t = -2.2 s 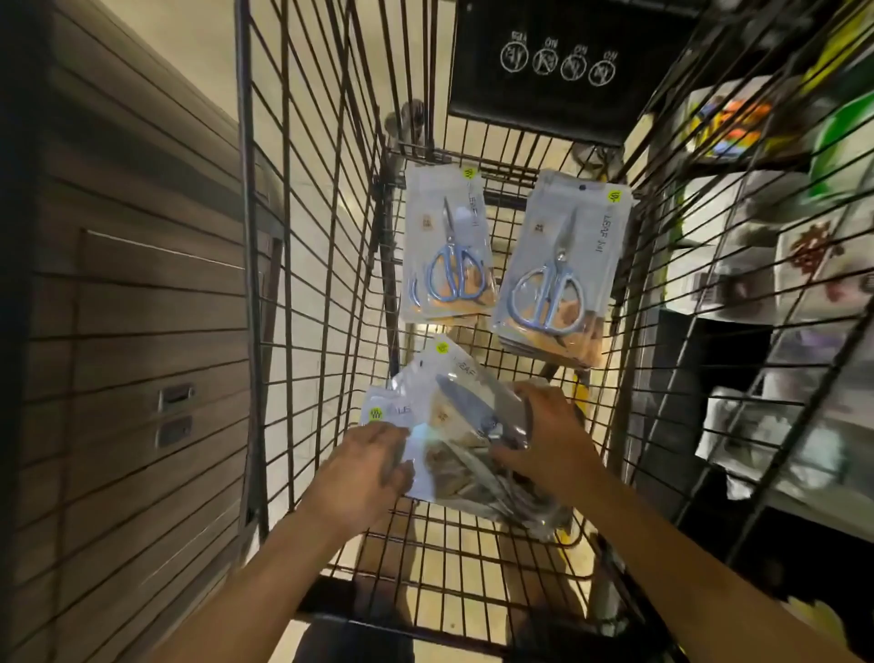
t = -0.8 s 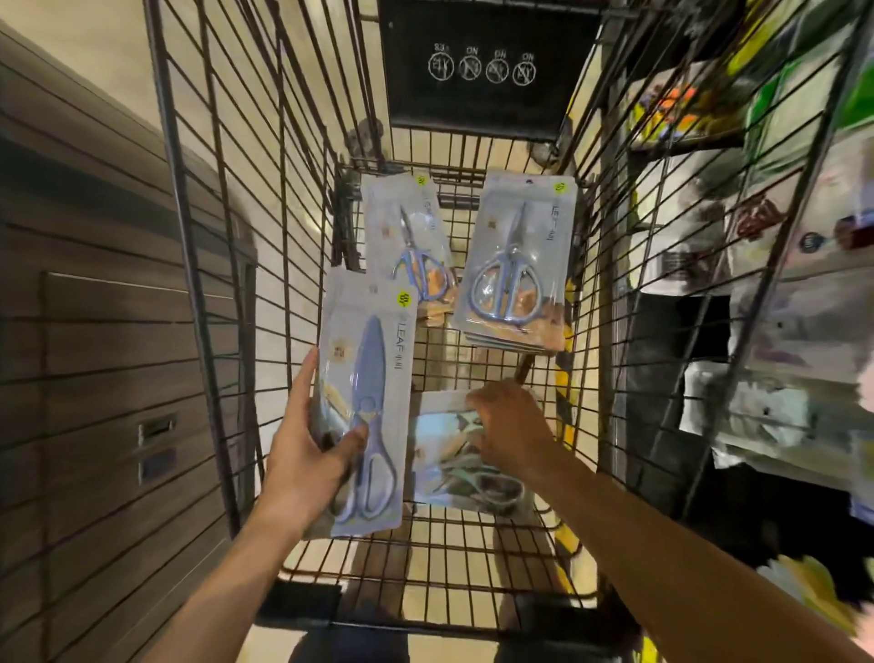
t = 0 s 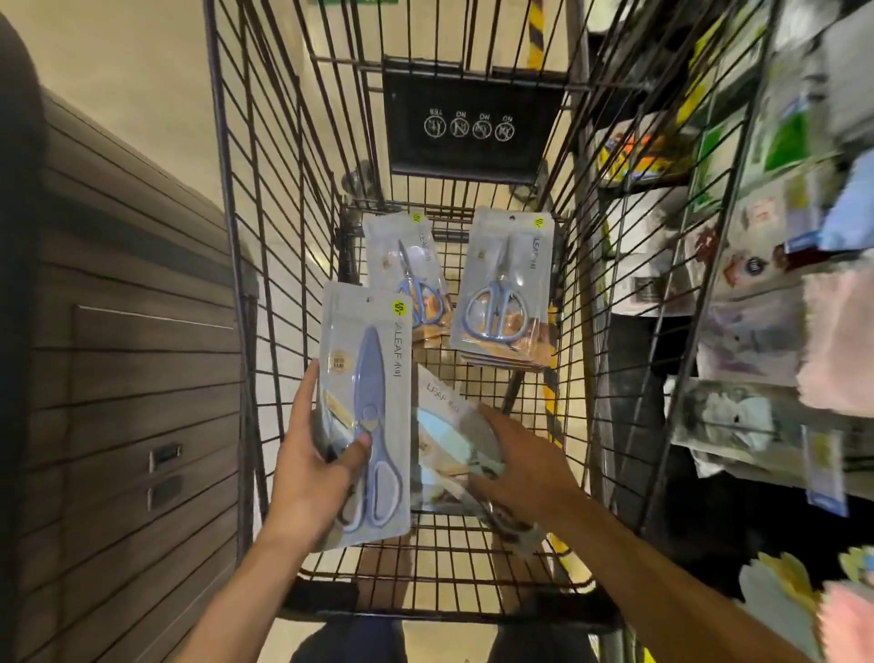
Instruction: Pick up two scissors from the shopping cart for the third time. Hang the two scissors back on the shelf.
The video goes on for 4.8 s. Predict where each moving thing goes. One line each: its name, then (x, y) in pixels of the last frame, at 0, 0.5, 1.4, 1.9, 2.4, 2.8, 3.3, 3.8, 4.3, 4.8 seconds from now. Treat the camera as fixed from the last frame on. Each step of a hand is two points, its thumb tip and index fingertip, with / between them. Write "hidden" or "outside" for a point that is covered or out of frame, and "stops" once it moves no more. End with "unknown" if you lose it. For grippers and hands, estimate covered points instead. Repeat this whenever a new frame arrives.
packaged dark blue kitchen scissors: (366, 414) (272, 449) hidden hidden hidden hidden hidden hidden hidden hidden
packaged light blue kitchen scissors: (462, 454) (530, 550) hidden hidden hidden hidden hidden hidden hidden hidden
left hand: (368, 438)/(326, 360) (273, 499)/(174, 328) unknown
right hand: (463, 476)/(479, 402) (520, 592)/(622, 473) unknown

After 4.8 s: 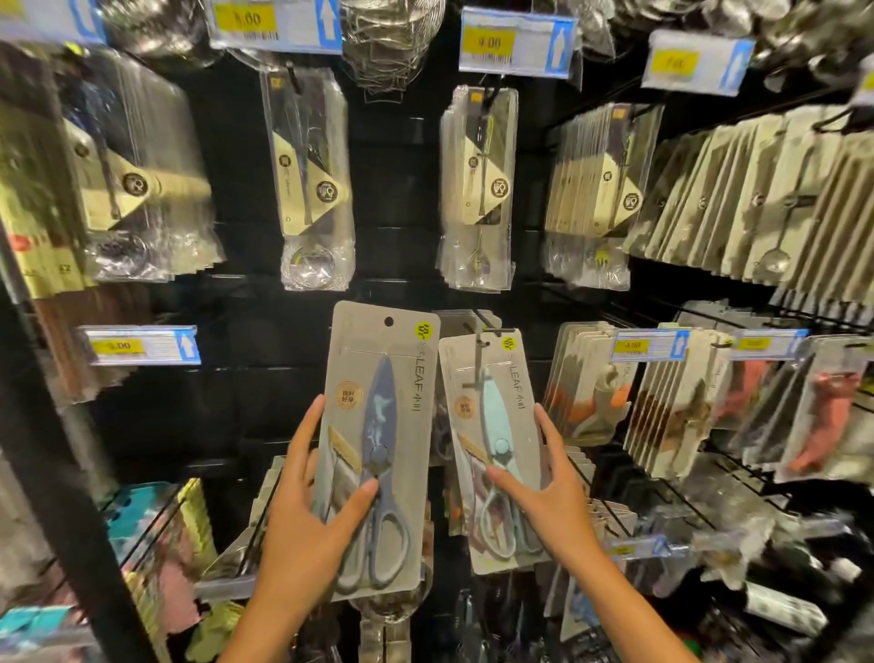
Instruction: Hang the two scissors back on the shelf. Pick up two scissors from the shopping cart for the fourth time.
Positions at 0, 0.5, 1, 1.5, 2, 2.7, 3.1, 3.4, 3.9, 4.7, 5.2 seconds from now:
packaged dark blue kitchen scissors: (378, 451) (386, 438) (372, 440) (407, 454) (469, 461) (478, 443) (472, 407) (467, 391) (464, 391) hidden hidden
packaged light blue kitchen scissors: (497, 448) (479, 409) (469, 401) (469, 401) hidden hidden hidden hidden hidden hidden hidden
left hand: (381, 486)/(325, 401) (387, 472)/(336, 390) (372, 477)/(319, 396) (405, 488)/(354, 406) (461, 506)/(424, 412) (466, 476)/(435, 401) (462, 445)/(437, 382) (454, 442)/(435, 389) (335, 572)/(329, 525) unknown
right hand: (489, 473)/(534, 406) (466, 431)/(515, 379) (472, 433)/(513, 399) (456, 461)/(463, 403) (511, 467)/(520, 413) (512, 449)/(521, 399) (481, 430)/(510, 372) (482, 421)/(503, 375) (402, 526)/(385, 507) outside outside

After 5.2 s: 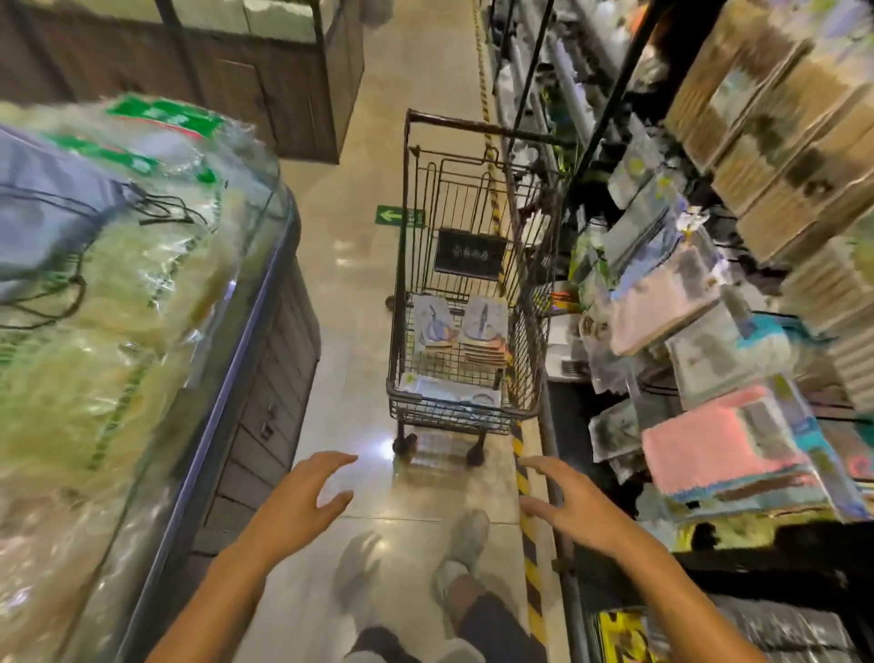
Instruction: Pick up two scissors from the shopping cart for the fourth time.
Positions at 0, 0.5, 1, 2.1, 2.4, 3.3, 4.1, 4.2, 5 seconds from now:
packaged light blue kitchen scissors: (449, 398) (449, 398) (449, 398) (449, 398) (451, 396) (431, 331) (424, 343) (427, 332) (461, 217)
packaged dark blue kitchen scissors: hidden hidden hidden hidden hidden (459, 366) (463, 380) (470, 364) (546, 217)
left hand: (349, 493)/(355, 459) (395, 389)/(394, 370) (428, 371)/(434, 359) (431, 390)/(432, 394) (430, 390)/(430, 387) (435, 338)/(420, 307) (426, 348)/(414, 318) (429, 336)/(416, 306) (468, 221)/(444, 183)
right hand: (519, 498)/(517, 462) (509, 391)/(502, 376) (508, 376)/(507, 366) (461, 397)/(464, 373) (463, 406)/(461, 382) (464, 368)/(463, 349) (464, 389)/(469, 365) (470, 374)/(476, 349) (540, 234)/(564, 223)

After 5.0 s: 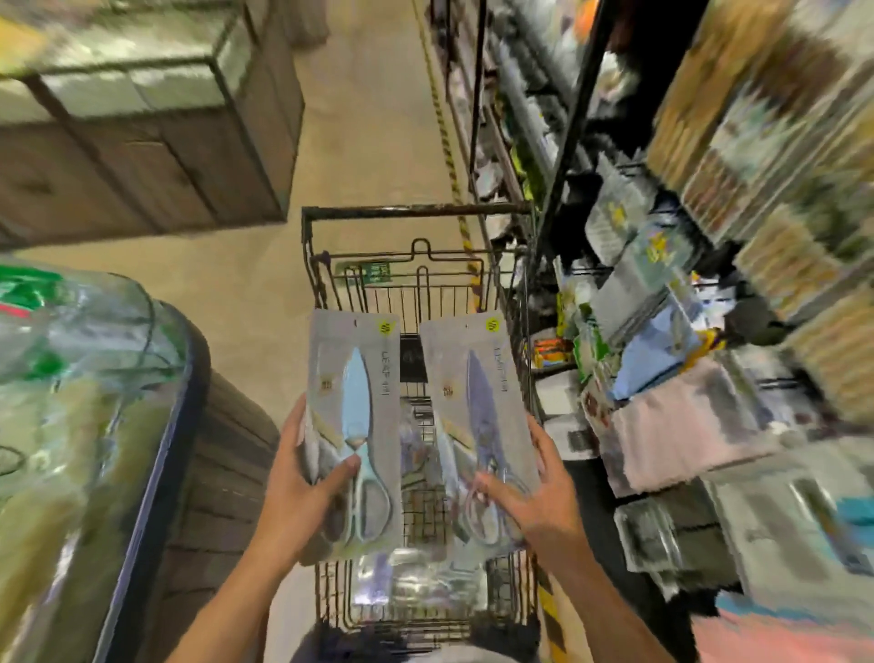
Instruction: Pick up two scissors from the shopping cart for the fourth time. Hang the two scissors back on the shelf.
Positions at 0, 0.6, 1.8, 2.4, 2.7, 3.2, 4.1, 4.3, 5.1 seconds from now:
packaged light blue kitchen scissors: (355, 435) (367, 535) hidden hidden hidden hidden hidden hidden hidden
packaged dark blue kitchen scissors: (482, 435) outside hidden hidden hidden hidden hidden hidden hidden
left hand: (358, 460)/(314, 395) (345, 574)/(339, 456) unknown
right hand: (474, 477)/(518, 415) outside unknown

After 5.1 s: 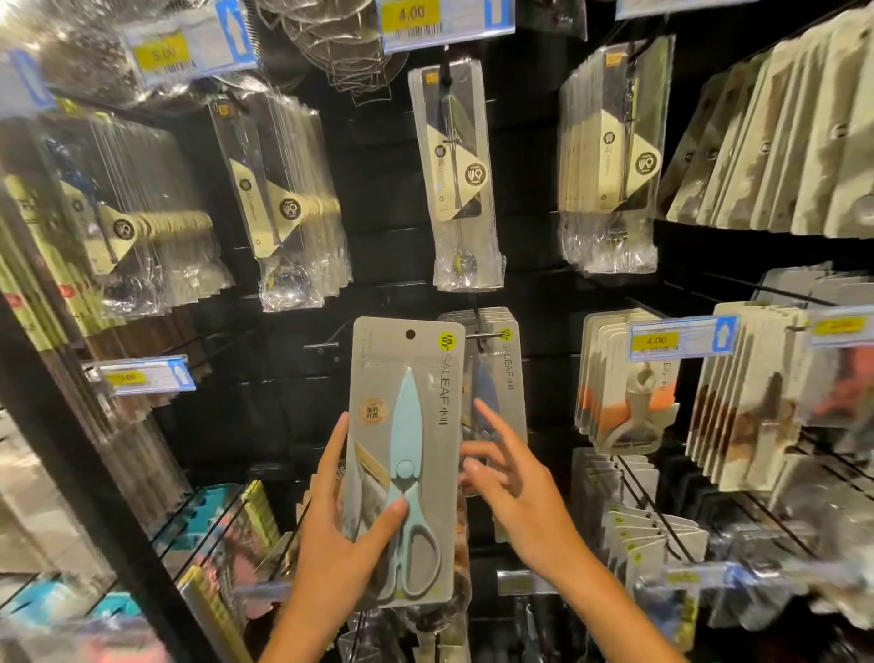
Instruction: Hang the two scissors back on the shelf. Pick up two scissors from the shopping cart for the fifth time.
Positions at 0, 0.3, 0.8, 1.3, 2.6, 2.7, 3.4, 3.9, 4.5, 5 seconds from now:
packaged light blue kitchen scissors: (404, 462) (424, 495) (477, 475) (488, 472) (482, 410) (482, 410) hidden hidden hidden hidden
left hand: (418, 502)/(350, 416) (433, 539)/(372, 447) (465, 525)/(422, 426) (467, 514)/(433, 422) (393, 514)/(386, 451) (358, 546)/(355, 478) outside unknown
right hand: (469, 462)/(478, 402) (478, 493)/(483, 429) (530, 478)/(535, 416) (540, 471)/(537, 419) (466, 506)/(458, 463) (428, 534)/(410, 493) outside outside outside outside

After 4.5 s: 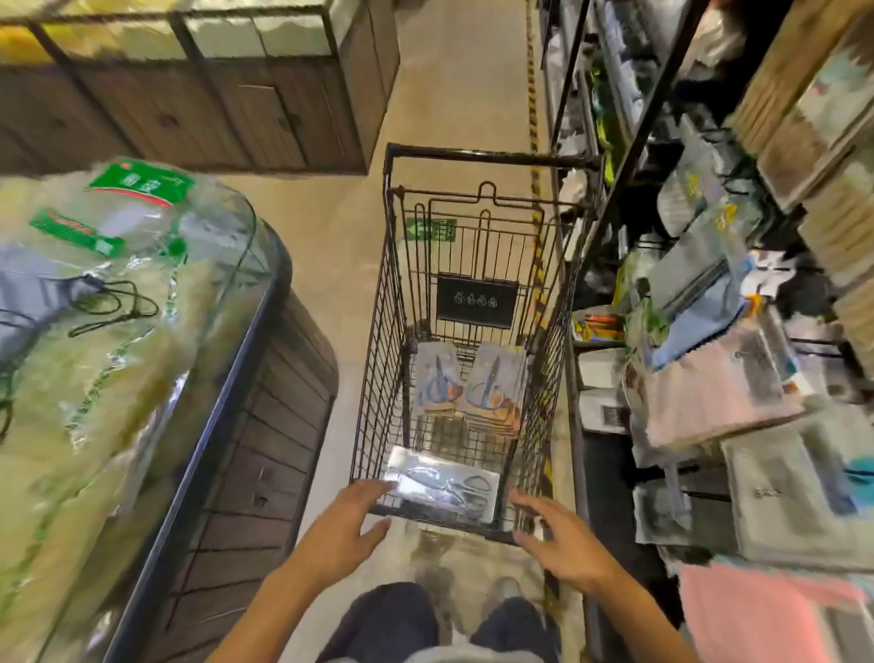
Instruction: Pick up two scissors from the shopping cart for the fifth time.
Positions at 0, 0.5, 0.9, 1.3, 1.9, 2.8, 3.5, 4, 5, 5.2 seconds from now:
packaged light blue kitchen scissors: (442, 485) (442, 485) (442, 485) (442, 485) (441, 470) (415, 433) (411, 431) (413, 431) (408, 360) (410, 356)
packaged light blue kitchen scissors: hidden hidden hidden hidden hidden (449, 465) (449, 465) (446, 469) (478, 372) (502, 376)
left hand: (388, 524)/(394, 486) (403, 476)/(412, 454) (412, 484)/(422, 468) (412, 488)/(419, 475) (418, 485)/(426, 473) (415, 447)/(400, 411) (409, 446)/(400, 408) (411, 448)/(399, 410) (405, 378)/(380, 333) (406, 374)/(385, 317)
right hand: (513, 533)/(506, 500) (492, 493)/(493, 477) (465, 491)/(466, 484) (440, 494)/(455, 463) (456, 477)/(452, 453) (464, 478)/(461, 452) (442, 493)/(458, 461) (453, 499)/(463, 466) (484, 403)/(521, 368) (508, 420)/(551, 378)

